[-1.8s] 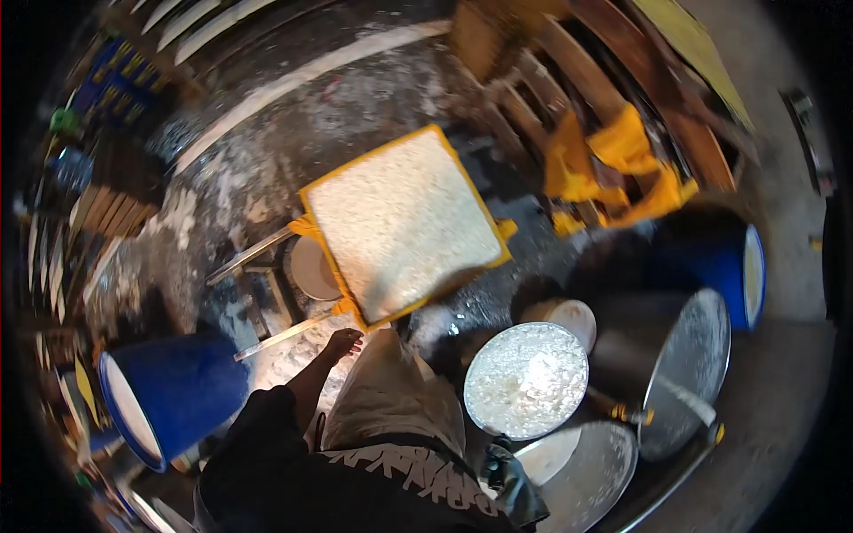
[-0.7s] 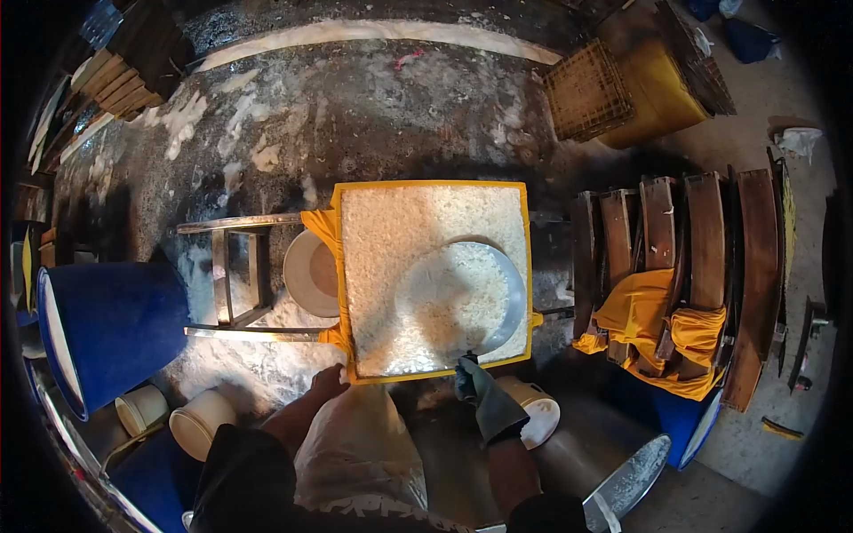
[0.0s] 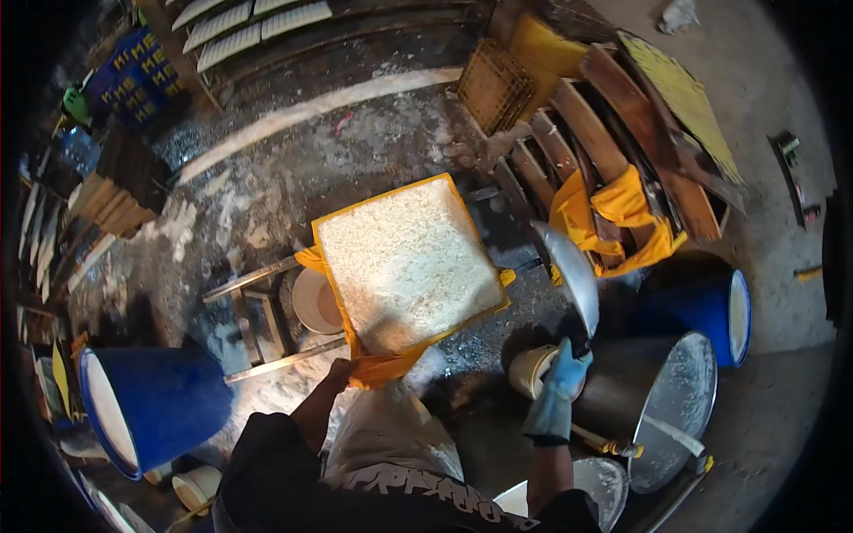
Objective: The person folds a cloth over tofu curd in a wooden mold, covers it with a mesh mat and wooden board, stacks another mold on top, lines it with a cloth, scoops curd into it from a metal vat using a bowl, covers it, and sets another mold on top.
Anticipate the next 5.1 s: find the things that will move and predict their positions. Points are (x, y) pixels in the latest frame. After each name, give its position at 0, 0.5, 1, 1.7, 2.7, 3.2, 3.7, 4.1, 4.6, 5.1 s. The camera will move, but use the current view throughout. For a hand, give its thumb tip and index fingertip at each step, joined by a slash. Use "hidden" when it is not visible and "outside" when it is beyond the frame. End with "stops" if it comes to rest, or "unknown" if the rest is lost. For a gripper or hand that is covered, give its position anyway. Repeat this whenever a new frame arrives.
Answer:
metal scoop bowl with handle: (570, 276) (558, 449) (554, 441) (549, 447) (549, 447) hidden hidden hidden hidden hidden
yellow cloth: (386, 365) (411, 371) (417, 385) (385, 378) (441, 339) (402, 267) (411, 279) (410, 281) (401, 260) (414, 217)
left hand: (359, 363)/(362, 368) (352, 391)/(355, 390) (357, 430)/(355, 433) (314, 457)/(303, 456) (300, 389)/(299, 375) (279, 279)/(280, 282) (296, 252)/(297, 251) (298, 220)/(301, 227) (302, 223)/(298, 230) (309, 242)/(309, 242)
right hand: (563, 343)/(574, 346) (588, 490)/(589, 489) (581, 480)/(590, 475) (454, 363)/(441, 353) (626, 283)/(623, 285) (495, 169)/(495, 174) (462, 170)/(464, 175) (439, 163)/(434, 168) (435, 150)/(432, 152) (499, 182)/(499, 179)

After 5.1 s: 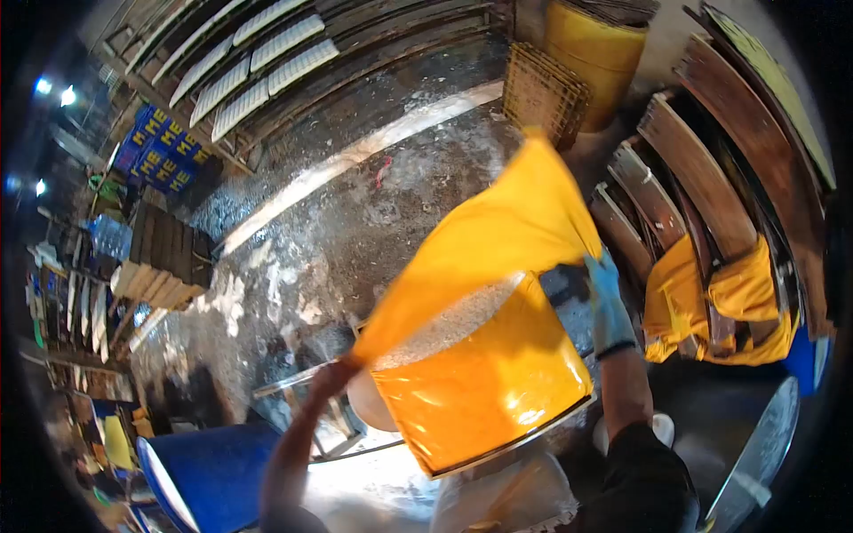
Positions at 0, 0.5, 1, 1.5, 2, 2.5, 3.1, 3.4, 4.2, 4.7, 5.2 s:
yellow cloth: (477, 313) (469, 357) (482, 363) (474, 363) (483, 395) stops
yellow woven mesh mat: (776, 87) (776, 87) (776, 87) (776, 87) (776, 87) (789, 112) (787, 126) (766, 203) (513, 286) (487, 352) (477, 360)
left hand: (349, 366)/(349, 364) (378, 450)/(373, 449) (379, 471)/(379, 467) (404, 483)/(383, 470) (395, 499)/(394, 493) (402, 503)/(404, 492) (779, 411)/(763, 381) unknown
right hand: (583, 258)/(582, 251) (475, 447)/(462, 445) (617, 335)/(606, 328) (626, 366)/(619, 368) (672, 386)/(665, 387) unknown

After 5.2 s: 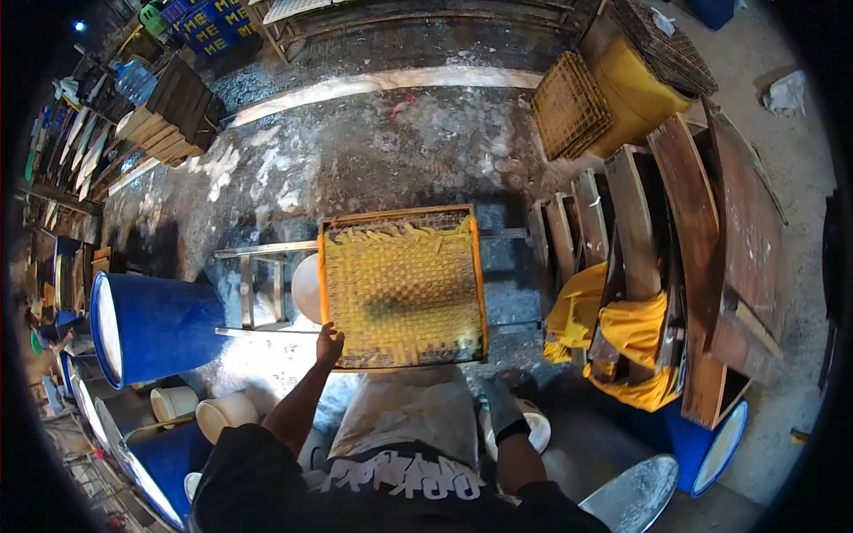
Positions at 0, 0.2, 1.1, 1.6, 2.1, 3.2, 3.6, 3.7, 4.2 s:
yellow cloth: (476, 286) (476, 286) (498, 276) (414, 281) (375, 297) (383, 298) (378, 302) (376, 296) (344, 293)
yellow woven mesh mat: (403, 293) (370, 242) stops
left hand: (344, 332)/(334, 321) (411, 275)/(408, 267) (509, 230)/(510, 223) (304, 297)/(303, 301) (288, 328)/(296, 322) (404, 369)/(400, 360) (372, 329)/(365, 334) (373, 326)/(366, 330) (332, 367)/(328, 369)
right hand: (482, 374)/(482, 378) (497, 349)/(495, 359) (507, 324)/(508, 322) (387, 360)/(391, 352) (425, 359)/(430, 358) (511, 379)/(510, 383) (486, 395)/(485, 399) (467, 388)/(468, 393) (338, 296)/(344, 306)

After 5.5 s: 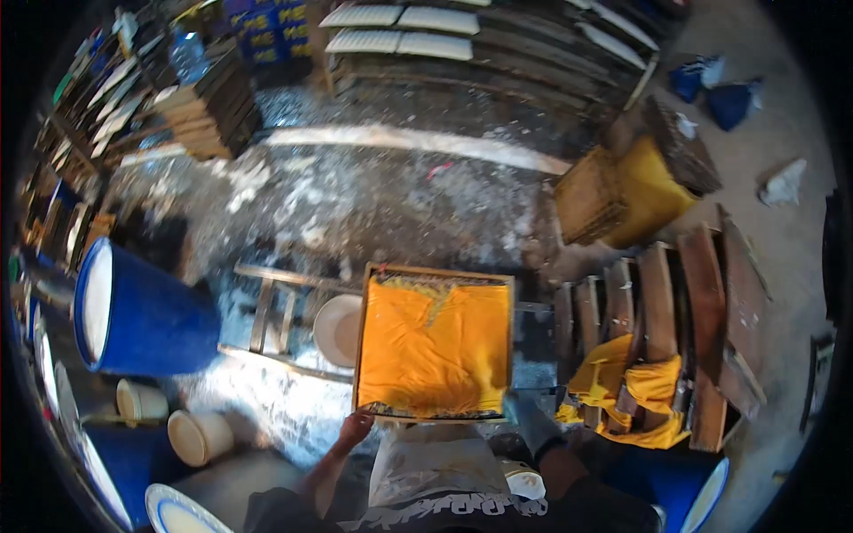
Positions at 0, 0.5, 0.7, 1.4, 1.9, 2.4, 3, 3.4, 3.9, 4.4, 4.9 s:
wooden board with battens: (742, 313) (742, 313) (742, 313) (735, 336) (620, 374) (459, 349) (437, 347) (437, 344) (437, 342) (442, 340) (439, 347)
left hand: (375, 417)/(372, 414) (478, 354)/(474, 350) (620, 353)/(615, 348) (732, 346)/(724, 344) (492, 399)/(497, 391) (365, 383)/(372, 388) (358, 370)/(363, 371) (363, 384)/(361, 378) (359, 401)/(342, 401) (373, 397)/(363, 398) (377, 396)/(365, 393)
right hand: (506, 391)/(504, 396) (711, 463)/(704, 466) (763, 432)/(765, 433) (762, 422)/(757, 422) (672, 488)/(681, 479) (558, 394)/(557, 391) (519, 379)/(519, 377) (515, 402)/(517, 401) (515, 397)/(510, 402) (520, 394)/(513, 397) (540, 410)/(533, 412)

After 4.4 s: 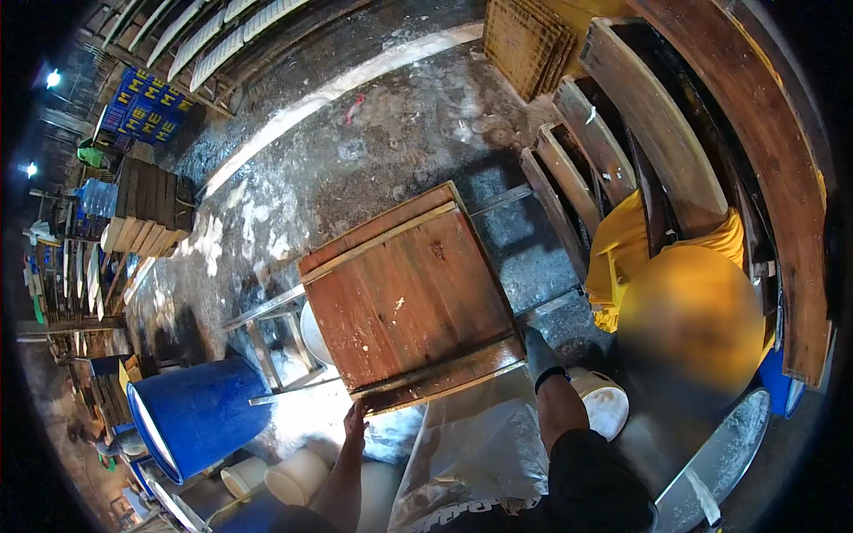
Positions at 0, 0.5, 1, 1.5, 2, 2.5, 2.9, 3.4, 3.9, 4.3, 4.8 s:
wooden mold with grid bottom: (766, 173) (766, 173) (766, 173) (774, 141) (813, 196) (748, 184) (752, 213) (649, 320) (427, 316) (402, 312) (405, 303)
yellow cloth: (796, 134) (796, 134) (796, 134) (791, 128) hidden (793, 176) (805, 215) (670, 331) (407, 317) (388, 304) (394, 305)
left hand: (359, 400)/(360, 399) (357, 401)/(353, 397) (401, 363)/(404, 351) (806, 379)/(814, 344) unknown
right hand: (527, 325)/(522, 330) (556, 342)/(553, 344) (814, 356)/(817, 350) unknown

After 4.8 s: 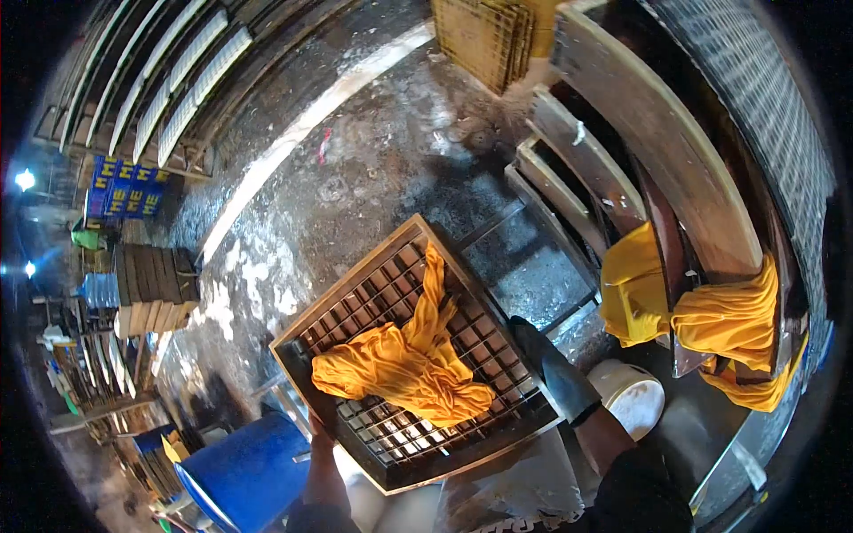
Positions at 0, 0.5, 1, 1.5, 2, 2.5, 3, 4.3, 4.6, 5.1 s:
wooden mold with grid bottom: (416, 353) (416, 360) (412, 363) (412, 378) (402, 370) stops
yellow cloth: (404, 364) (408, 363) (411, 365) (411, 365) (411, 365) (394, 362) (358, 503) outside hidden hidden
left hand: (309, 403)/(323, 393) (307, 401)/(324, 395) (381, 479)/(378, 474) (387, 486)/(382, 481) (393, 473)/(382, 462) (458, 423)/(456, 396) outside outside outside unknown
right hand: (506, 336)/(507, 332) (508, 343)/(509, 339) (598, 421)/(593, 420) (526, 433)/(522, 428) (580, 419)/(575, 419) (597, 388)/(596, 380) (343, 525)/(339, 507) unknown

